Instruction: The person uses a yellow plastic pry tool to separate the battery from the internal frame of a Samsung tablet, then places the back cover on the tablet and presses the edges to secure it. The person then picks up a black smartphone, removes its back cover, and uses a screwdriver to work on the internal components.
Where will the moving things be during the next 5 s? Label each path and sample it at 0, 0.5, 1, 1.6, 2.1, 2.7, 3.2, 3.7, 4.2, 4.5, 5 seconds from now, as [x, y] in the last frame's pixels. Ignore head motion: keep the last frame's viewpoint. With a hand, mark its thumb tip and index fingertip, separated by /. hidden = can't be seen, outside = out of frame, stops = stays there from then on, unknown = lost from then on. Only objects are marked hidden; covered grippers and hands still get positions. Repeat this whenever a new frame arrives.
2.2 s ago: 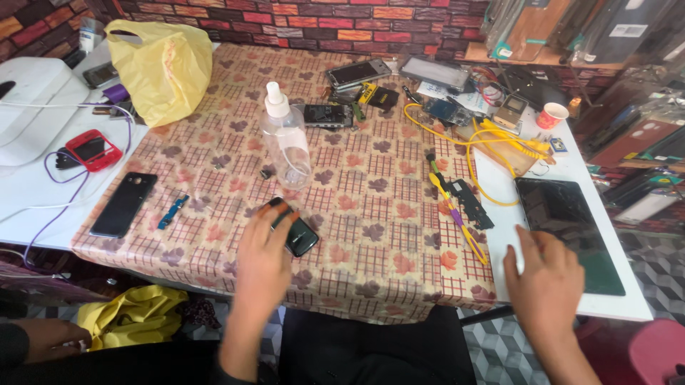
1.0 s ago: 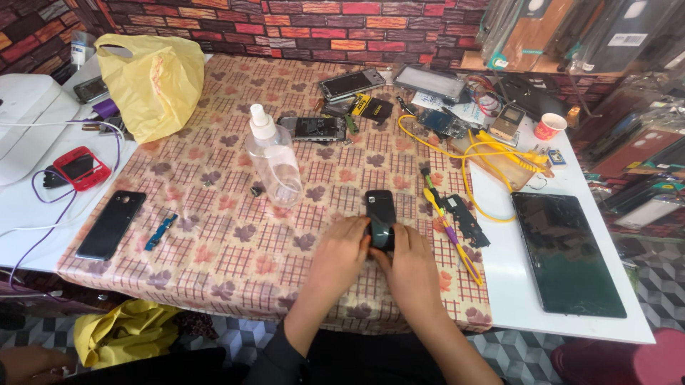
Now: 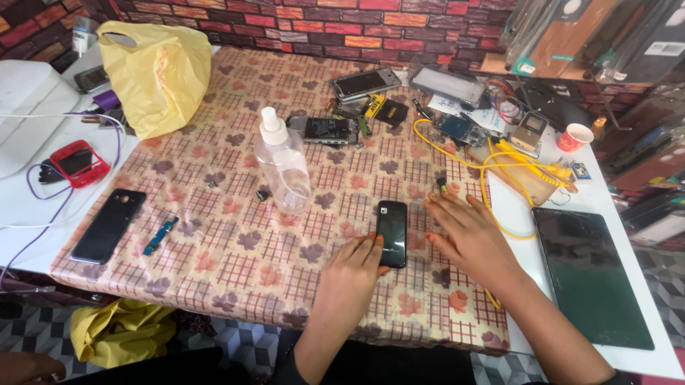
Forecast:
yellow plastic pry tool: [467, 253] [467, 253] [467, 253] [459, 215] [432, 228] [447, 219] [473, 221] stops
left hand: [387, 271]/[377, 240] [385, 271]/[381, 242] [394, 270]/[378, 230] [395, 272]/[382, 238] [393, 271]/[380, 241] [411, 278]/[385, 235] [398, 255]/[379, 236] [378, 217]/[365, 196] [366, 215]/[364, 202] [382, 225]/[362, 198] [383, 228]/[364, 200]
right hand: [425, 242]/[424, 205] [409, 248]/[417, 206] [406, 257]/[411, 220] [453, 226]/[459, 224] [435, 237]/[430, 218] [449, 227]/[454, 221] [423, 245]/[419, 213] [406, 248]/[402, 215] [421, 257]/[403, 226] [422, 263]/[400, 230] [422, 266]/[398, 234]

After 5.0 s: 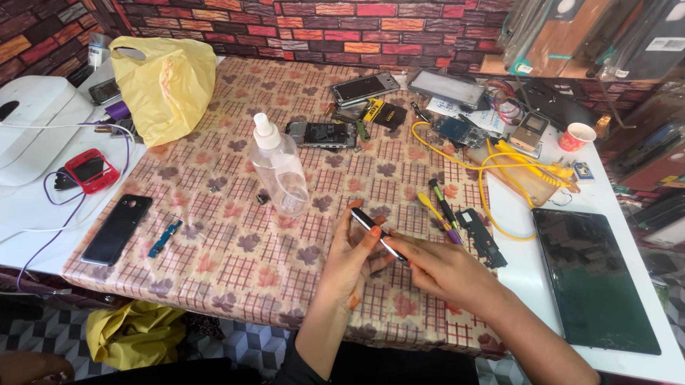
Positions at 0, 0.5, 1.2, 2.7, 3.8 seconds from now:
small black phone with red battery: [378, 233] [373, 227] [373, 228] [380, 229] [355, 215]
black phone back cover: hidden hidden hidden [412, 198] [386, 183]
left hand: [376, 230]/[359, 203] [378, 230]/[358, 199] [386, 239]/[349, 206] [384, 246]/[379, 210] [340, 217]/[318, 200]
right hand: [415, 267]/[389, 236] [410, 267]/[396, 236] [414, 268]/[401, 233] [444, 211]/[427, 198] [402, 172]/[400, 164]

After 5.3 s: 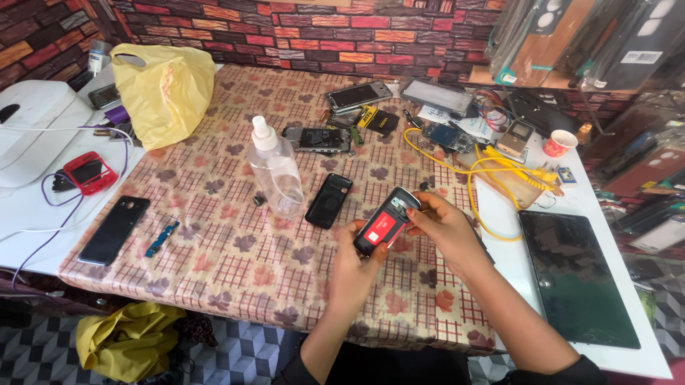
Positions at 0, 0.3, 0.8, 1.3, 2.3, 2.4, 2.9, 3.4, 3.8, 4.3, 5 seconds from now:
small black phone with red battery: [386, 221] [389, 230] [388, 232] [388, 233] [381, 237] [380, 236] [374, 233] [384, 238] [387, 241] [383, 238] [385, 235]
left hand: [384, 244]/[367, 224] [387, 247]/[372, 223] [385, 248]/[373, 226] [386, 249]/[373, 227] [376, 246]/[370, 227] [375, 245]/[370, 227] [379, 254]/[358, 218] [369, 246]/[376, 226] [370, 248]/[384, 229] [372, 248]/[380, 230] [371, 244]/[382, 225]
right hand: [411, 213]/[406, 202] [410, 218]/[403, 201] [401, 226]/[404, 202] [405, 226]/[403, 204] [441, 215]/[441, 203] [436, 220]/[436, 209] [393, 247]/[389, 222] [396, 267]/[396, 231] [392, 276]/[394, 239] [393, 280]/[386, 237] [396, 274]/[397, 240]

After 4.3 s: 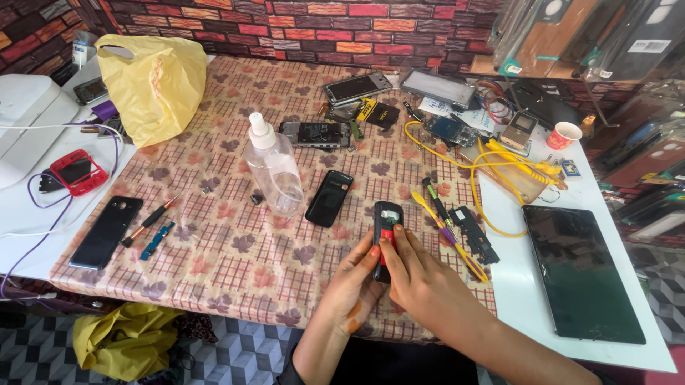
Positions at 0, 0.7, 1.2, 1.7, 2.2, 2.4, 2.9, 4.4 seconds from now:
small black phone with red battery: [386, 238] [388, 236] [393, 240] [390, 236] [387, 239] [390, 243] [392, 249] [406, 251]
left hand: [375, 249]/[382, 229] [374, 244]/[384, 223] [379, 249]/[389, 229] [380, 246]/[393, 231] [371, 246]/[388, 231] [371, 250]/[390, 234] [371, 249]/[394, 240] [388, 265]/[399, 249]
right hand: [397, 282]/[390, 238] [400, 276]/[401, 241] [399, 277]/[401, 236] [398, 269]/[397, 246] [390, 274]/[398, 253] [403, 265]/[409, 233] [392, 261]/[407, 244] [415, 249]/[412, 247]

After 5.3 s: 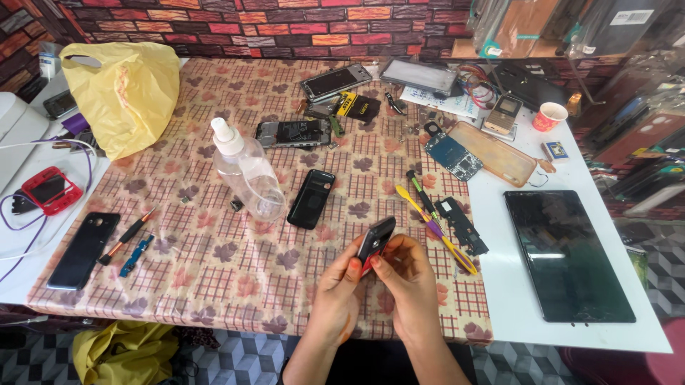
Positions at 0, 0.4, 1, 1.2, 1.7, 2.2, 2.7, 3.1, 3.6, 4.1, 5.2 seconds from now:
small black phone with red battery: [375, 243] [386, 244] [385, 243] [383, 241] [365, 239] [363, 242] [363, 236] [363, 238] [365, 238] [361, 238] [367, 234]
left hand: [356, 259]/[367, 237] [372, 266]/[381, 241] [370, 264]/[381, 238] [368, 263]/[379, 238] [347, 249]/[355, 224] [347, 244]/[365, 232] [353, 242]/[368, 230] [353, 243]/[369, 232] [356, 243]/[373, 237] [350, 241]/[369, 234] [357, 243]/[373, 231]
right hand: [375, 262]/[387, 245] [375, 267]/[392, 245] [374, 262]/[390, 245] [373, 262]/[389, 246] [377, 271]/[384, 235] [375, 280]/[372, 250] [374, 276]/[370, 238] [376, 280]/[369, 243] [376, 280]/[368, 240] [372, 279]/[368, 243] [376, 277]/[375, 261]

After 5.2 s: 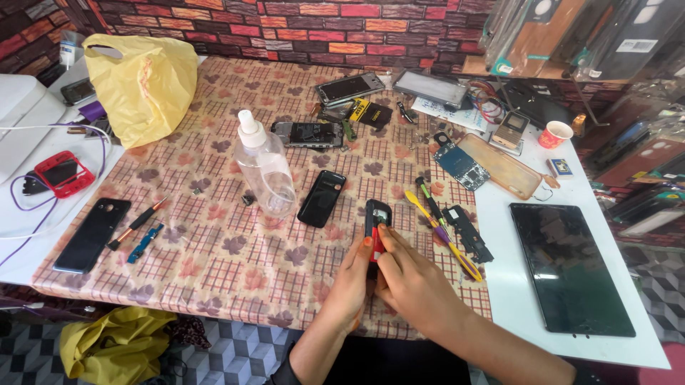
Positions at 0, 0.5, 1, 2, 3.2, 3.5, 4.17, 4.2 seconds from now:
right hand: [385, 274]/[385, 258] [401, 264]/[402, 248] [386, 276]/[387, 254] [381, 276]/[381, 245] [378, 283]/[379, 253] [381, 277]/[382, 245] [384, 276]/[376, 255] [384, 275]/[376, 254]

